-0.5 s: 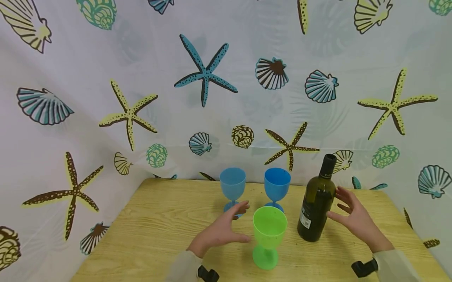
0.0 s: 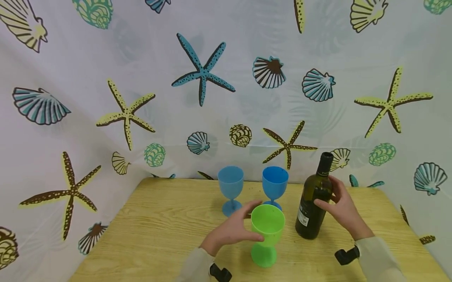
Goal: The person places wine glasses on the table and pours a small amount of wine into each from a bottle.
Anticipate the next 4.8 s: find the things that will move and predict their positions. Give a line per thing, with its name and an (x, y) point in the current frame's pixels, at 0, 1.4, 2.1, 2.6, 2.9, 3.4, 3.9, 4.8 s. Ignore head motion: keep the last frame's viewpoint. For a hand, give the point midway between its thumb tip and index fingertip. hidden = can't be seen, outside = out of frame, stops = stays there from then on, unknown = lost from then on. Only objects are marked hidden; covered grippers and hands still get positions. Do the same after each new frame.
dark green wine bottle: (315, 199) (315, 199) (316, 203) (321, 210) (323, 213) (328, 218) (335, 223) (337, 215)
right hand: (301, 181) (293, 181) (292, 186) (293, 194) (294, 199) (297, 205) (297, 209) (296, 206)

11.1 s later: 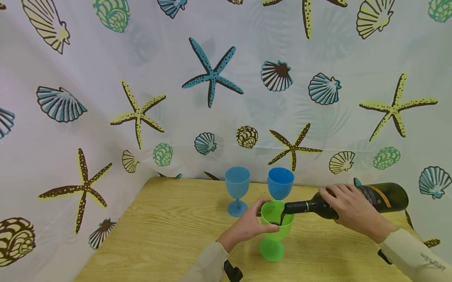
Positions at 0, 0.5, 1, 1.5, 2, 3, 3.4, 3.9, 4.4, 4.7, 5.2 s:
dark green wine bottle: (347, 202) (348, 202) (348, 202) (347, 202) (347, 202) (339, 218) (338, 220) (341, 221) (339, 217) (339, 214) (337, 210)
right hand: (303, 198) (303, 198) (303, 198) (303, 198) (303, 198) (300, 207) (299, 208) (304, 209) (307, 201) (307, 196) (309, 190)

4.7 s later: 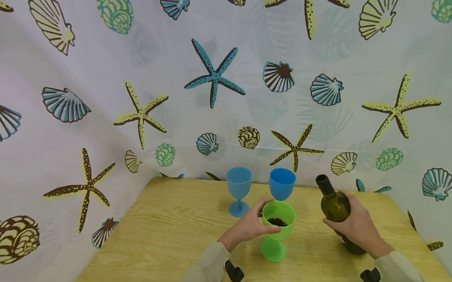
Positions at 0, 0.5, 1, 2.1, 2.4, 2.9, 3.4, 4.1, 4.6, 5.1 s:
green plastic goblet: (277, 228) (277, 228) (277, 228) (267, 225) (257, 222) (237, 218) (213, 209) (196, 196) (192, 194) (193, 194)
dark green wine bottle: (341, 215) (339, 211) (337, 208) stops
left hand: (260, 205) (261, 204) (260, 205) (252, 201) (242, 199) (223, 196) (201, 188) (185, 177) (182, 175) (189, 170)
right hand: (309, 197) (311, 191) (315, 188) stops

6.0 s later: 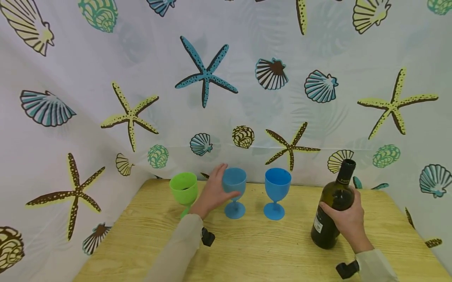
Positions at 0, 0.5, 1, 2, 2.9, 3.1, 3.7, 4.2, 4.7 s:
light blue plastic goblet: (234, 190) (235, 191) (235, 191) (236, 196) (247, 210) (253, 214) (266, 222) (272, 226) (271, 226)
left hand: (222, 174) (222, 172) (222, 171) (222, 176) (233, 189) (239, 193) (251, 199) (257, 202) (256, 202)

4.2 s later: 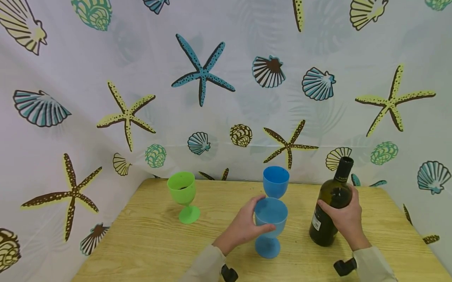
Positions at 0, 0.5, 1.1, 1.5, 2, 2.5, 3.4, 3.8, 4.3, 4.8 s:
dark green wine bottle: (331, 205) (331, 205) (331, 206) (331, 208) (333, 212) (332, 215) (337, 215) (339, 213) (341, 208) (343, 204)

